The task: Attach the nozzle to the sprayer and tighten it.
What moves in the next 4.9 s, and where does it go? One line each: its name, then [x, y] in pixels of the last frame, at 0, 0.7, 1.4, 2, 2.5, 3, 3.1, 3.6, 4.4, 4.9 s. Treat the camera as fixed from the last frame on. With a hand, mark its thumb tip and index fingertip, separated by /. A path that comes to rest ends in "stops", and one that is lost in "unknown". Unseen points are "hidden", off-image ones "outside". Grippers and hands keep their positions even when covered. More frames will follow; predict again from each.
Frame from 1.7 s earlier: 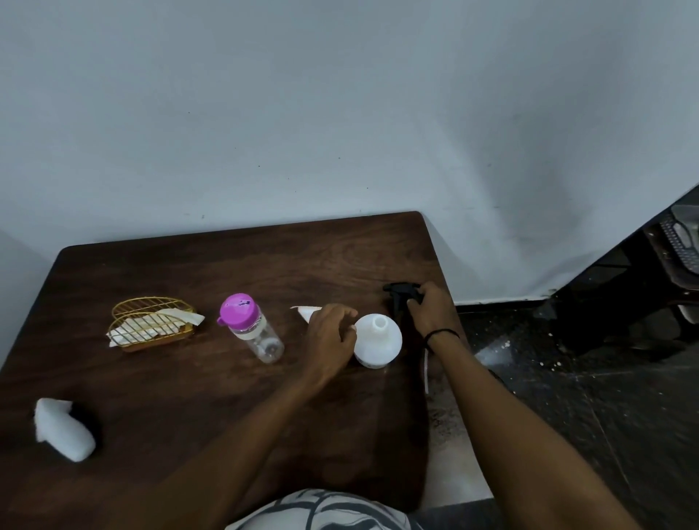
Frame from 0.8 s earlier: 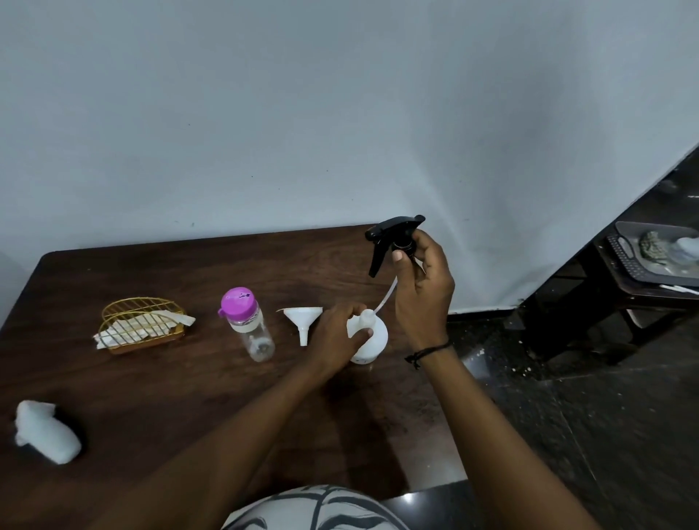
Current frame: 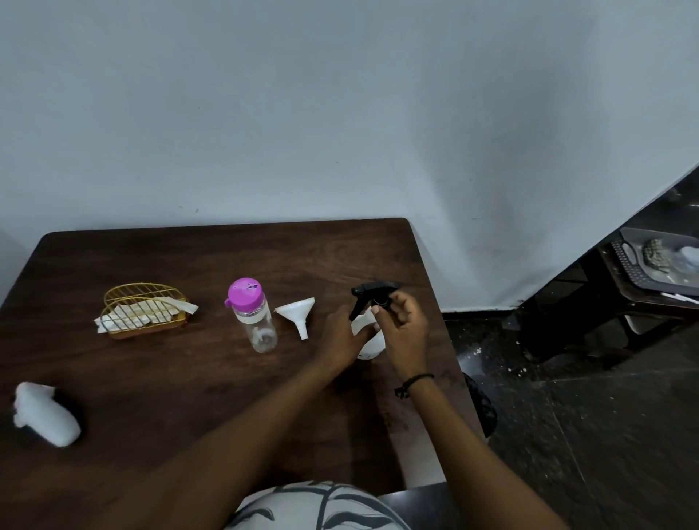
black trigger spray nozzle: [374, 294] [367, 307] [373, 299] [372, 307] [375, 303] [374, 304] [378, 303] [377, 303] [379, 299] [384, 301]
left hand: [378, 324]/[365, 305] [371, 318]/[361, 328] [368, 329]/[364, 307] [365, 329]/[368, 319] [364, 332]/[367, 326] [365, 325]/[366, 319] [366, 330]/[367, 327] [367, 331]/[370, 322] [375, 328]/[379, 322] [375, 329]/[376, 325]
right hand: [374, 309]/[383, 293] [368, 318]/[378, 284] [368, 317]/[378, 306] [365, 317]/[379, 303] [368, 322]/[375, 307] [367, 319]/[375, 309] [360, 318]/[380, 315] [365, 321]/[381, 314] [370, 323]/[373, 308] [369, 322]/[374, 307]

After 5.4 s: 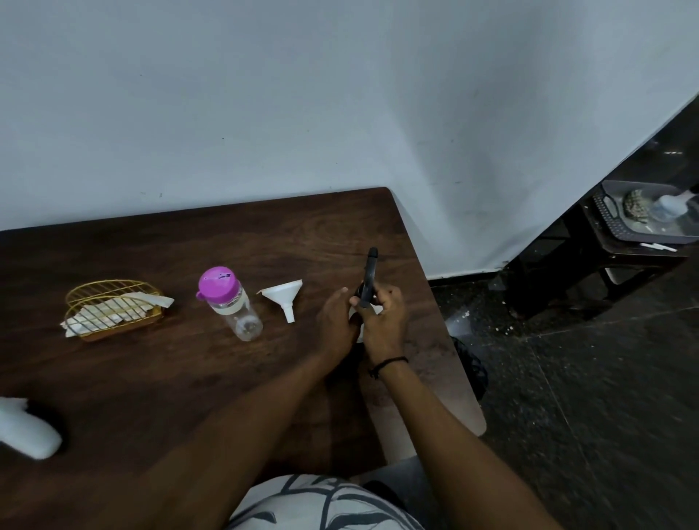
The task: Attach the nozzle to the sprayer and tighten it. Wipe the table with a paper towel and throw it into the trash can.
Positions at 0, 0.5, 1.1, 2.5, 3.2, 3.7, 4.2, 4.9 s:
black trigger spray nozzle: [369, 278] [367, 282] [410, 327] [397, 389] [407, 294] [384, 248] stops
white spray bottle body: [363, 327] [364, 332] [385, 390] [431, 488] [390, 346] [370, 292] [375, 288] [375, 288]
left hand: [357, 304]/[356, 293] [357, 312]/[358, 304] [391, 354]/[395, 355] [302, 342]/[312, 342] [302, 341]/[310, 341] [287, 343]/[297, 341] [262, 334]/[273, 332] [89, 294]/[89, 283]
right hand: [351, 300]/[361, 287] [349, 307]/[368, 288] [383, 327]/[387, 316] [381, 402]/[393, 416] [377, 298]/[379, 289] [361, 251]/[363, 245] [368, 283]/[407, 263] [124, 295]/[103, 287]

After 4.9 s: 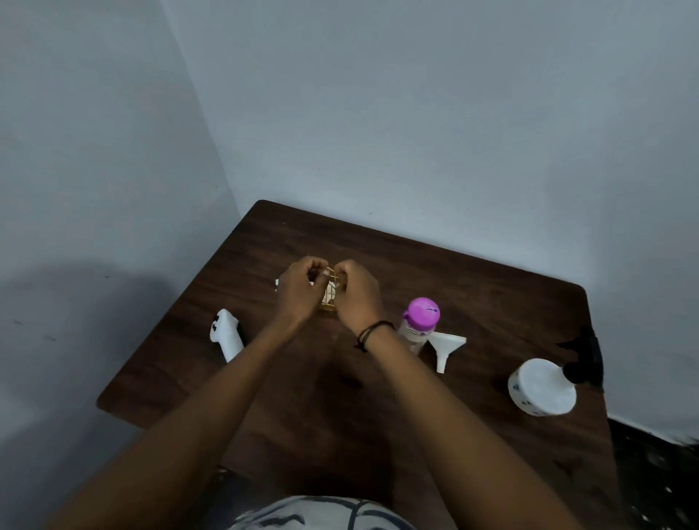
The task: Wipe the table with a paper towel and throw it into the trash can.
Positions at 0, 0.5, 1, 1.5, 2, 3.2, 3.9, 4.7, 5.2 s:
folded white paper towel: [330, 288] [329, 290] [327, 289] [332, 272] [344, 252] [457, 436] [474, 425] [452, 445] [504, 421]
left hand: [323, 273]/[325, 266] [316, 295]/[308, 268] [315, 295]/[307, 270] [314, 294]/[311, 270] [318, 289]/[307, 258] [437, 395]/[440, 381] [439, 402]/[444, 390] [438, 402]/[447, 386] [448, 404]/[455, 388]
right hand: [344, 285]/[334, 273] [346, 312]/[338, 305] [342, 290]/[341, 289] [341, 260]/[343, 260] [357, 236]/[364, 224] [491, 487]/[491, 465] [481, 456]/[482, 430] [455, 487]/[454, 465] [508, 447]/[509, 423]

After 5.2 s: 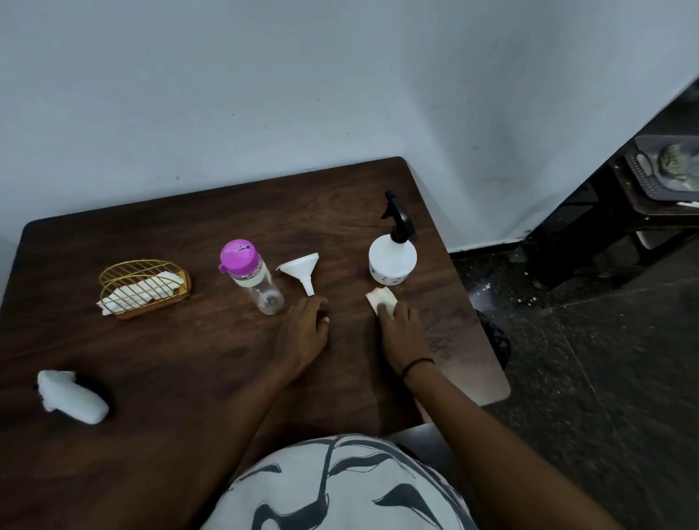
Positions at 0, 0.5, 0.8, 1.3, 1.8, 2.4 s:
folded white paper towel: [382, 302] [338, 317] [378, 320] [395, 337] [435, 347] [568, 331]
left hand: [325, 318]/[326, 302] [319, 318]/[327, 303] [340, 329]/[348, 317] [368, 336]/[376, 321] [410, 334]/[414, 335] [493, 310]/[497, 301]
right hand: [387, 321]/[383, 301] [345, 334]/[341, 315] [384, 340]/[380, 319] [413, 381]/[413, 378] [463, 343]/[461, 343] [574, 323]/[570, 323]

